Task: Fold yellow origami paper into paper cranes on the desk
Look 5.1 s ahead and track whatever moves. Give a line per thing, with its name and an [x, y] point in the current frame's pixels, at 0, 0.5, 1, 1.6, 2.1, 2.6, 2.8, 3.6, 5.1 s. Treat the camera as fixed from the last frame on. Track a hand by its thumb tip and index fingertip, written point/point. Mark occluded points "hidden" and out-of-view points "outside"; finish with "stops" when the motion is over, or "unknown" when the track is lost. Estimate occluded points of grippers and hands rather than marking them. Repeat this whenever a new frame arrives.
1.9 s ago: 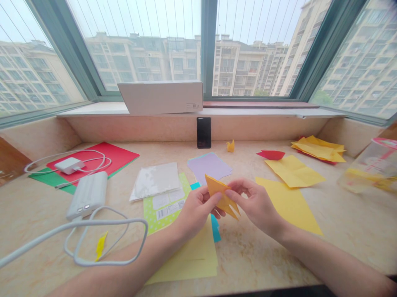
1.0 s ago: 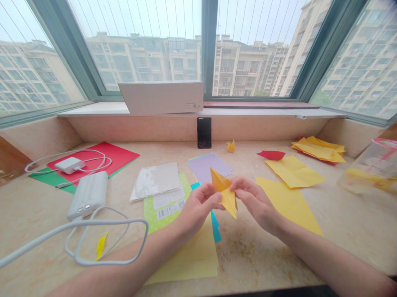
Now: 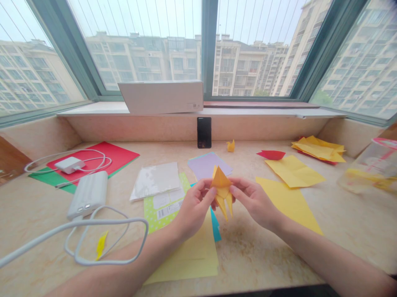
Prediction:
partly folded yellow origami crane: [221, 188] [227, 198] [222, 194] [226, 200] [223, 201] [223, 198] [225, 192] [219, 192] [218, 185]
left hand: [220, 188]/[222, 184] [224, 194]/[224, 195] [228, 199]/[232, 193] [225, 196]/[226, 210] [221, 189]/[227, 195] [216, 186]/[226, 189] [220, 191]/[225, 185] [226, 193]/[230, 194] [225, 193]/[230, 191]
right hand: [230, 187]/[222, 183] [234, 187]/[225, 191] [228, 196]/[226, 175] [230, 190]/[223, 184] [230, 189]/[224, 185] [231, 189]/[225, 186] [234, 186]/[228, 183] [231, 190]/[229, 190] [229, 198]/[224, 195]

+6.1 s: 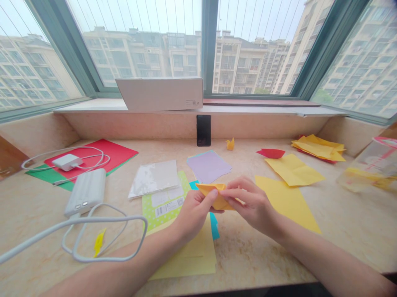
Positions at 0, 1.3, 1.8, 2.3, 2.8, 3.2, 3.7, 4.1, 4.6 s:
partly folded yellow origami crane: [217, 196] [217, 195] [213, 185] [214, 183] [214, 187] [215, 186] [213, 186] [214, 187] [217, 187]
left hand: [222, 190]/[230, 199] [221, 189]/[225, 188] [217, 184]/[222, 180] [218, 185]/[224, 178] [221, 188]/[226, 182] [223, 191]/[228, 180] [224, 189]/[229, 183] [221, 187]/[227, 186] [218, 187]/[223, 188]
right hand: [228, 197]/[220, 197] [224, 191]/[222, 193] [221, 200]/[215, 196] [221, 198]/[217, 194] [223, 194]/[221, 196] [226, 190]/[222, 186] [226, 191]/[217, 185] [225, 194]/[217, 189] [219, 193]/[218, 188]

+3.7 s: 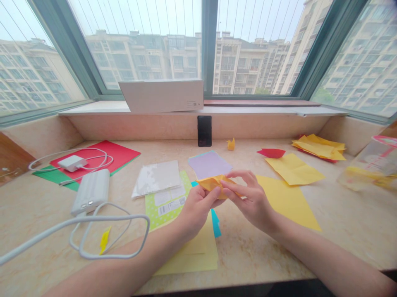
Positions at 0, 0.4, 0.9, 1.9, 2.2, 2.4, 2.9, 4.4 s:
partly folded yellow origami crane: [215, 185] [215, 186] [218, 186] [218, 184] [217, 188] [218, 189] [215, 190] [230, 182]
left hand: [224, 188]/[230, 182] [222, 186]/[228, 185] [219, 186]/[224, 187] [219, 184]/[223, 178] [224, 187]/[228, 183] [223, 186]/[227, 184] [219, 182]/[225, 186] [233, 187]/[228, 186]
right hand: [227, 190]/[218, 184] [226, 193]/[218, 188] [220, 191]/[219, 187] [225, 186]/[221, 177] [225, 183]/[225, 184] [226, 186]/[222, 187] [229, 190]/[216, 188] [225, 175]/[227, 182]

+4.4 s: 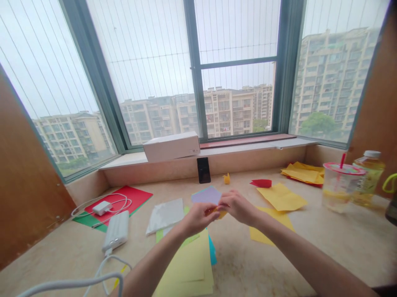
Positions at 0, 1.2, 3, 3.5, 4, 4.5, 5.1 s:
left hand: [221, 215]/[220, 216] [214, 210]/[216, 218] unknown
right hand: [218, 206]/[220, 213] [217, 220]/[210, 208] [224, 211]/[218, 208] [223, 211]/[217, 207] [219, 213]/[214, 212] [218, 218]/[216, 220] [222, 212]/[219, 204]

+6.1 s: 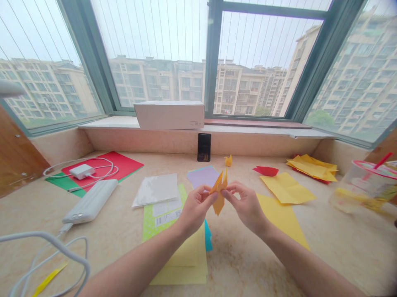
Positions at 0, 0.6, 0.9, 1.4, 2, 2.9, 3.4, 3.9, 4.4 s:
partly folded yellow origami crane: [219, 192] [212, 183] [211, 184] [214, 193] [211, 190] [213, 193] [218, 191] [215, 190] [215, 187]
left hand: [221, 194]/[218, 196] [217, 190]/[218, 186] [215, 188]/[219, 184] [221, 194]/[222, 193] [218, 191]/[220, 189] [221, 195]/[224, 196] [218, 192]/[215, 192] [219, 192]/[217, 196] [218, 192]/[217, 198]
right hand: [222, 190]/[221, 194] [220, 195]/[212, 186] [222, 192]/[217, 183] [223, 193]/[221, 195] [220, 199]/[212, 192] [222, 193]/[222, 197] [222, 190]/[221, 192] [220, 194]/[221, 197] [219, 199]/[218, 200]

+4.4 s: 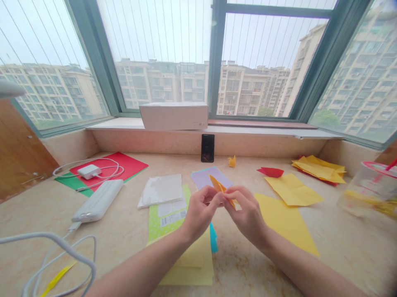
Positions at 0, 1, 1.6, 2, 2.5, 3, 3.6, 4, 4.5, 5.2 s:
partly folded yellow origami crane: [220, 188] [218, 186] [224, 195] [224, 197] [225, 194] [225, 196] [224, 194] [227, 195] [226, 200] [224, 190]
left hand: [224, 193]/[222, 198] [222, 192]/[221, 195] [225, 193]/[221, 198] [224, 192]/[222, 192] [225, 194]/[220, 185] [222, 192]/[221, 191] [224, 193]/[225, 191] [224, 192]/[227, 190] [225, 193]/[217, 181] [223, 192]/[223, 184]
right hand: [225, 199]/[223, 201] [224, 198]/[223, 194] [227, 191]/[226, 184] [226, 193]/[225, 188] [229, 191]/[230, 183] [231, 196]/[231, 196] [230, 195]/[227, 189] [232, 190]/[227, 188] [229, 193]/[234, 186] [230, 193]/[226, 182]

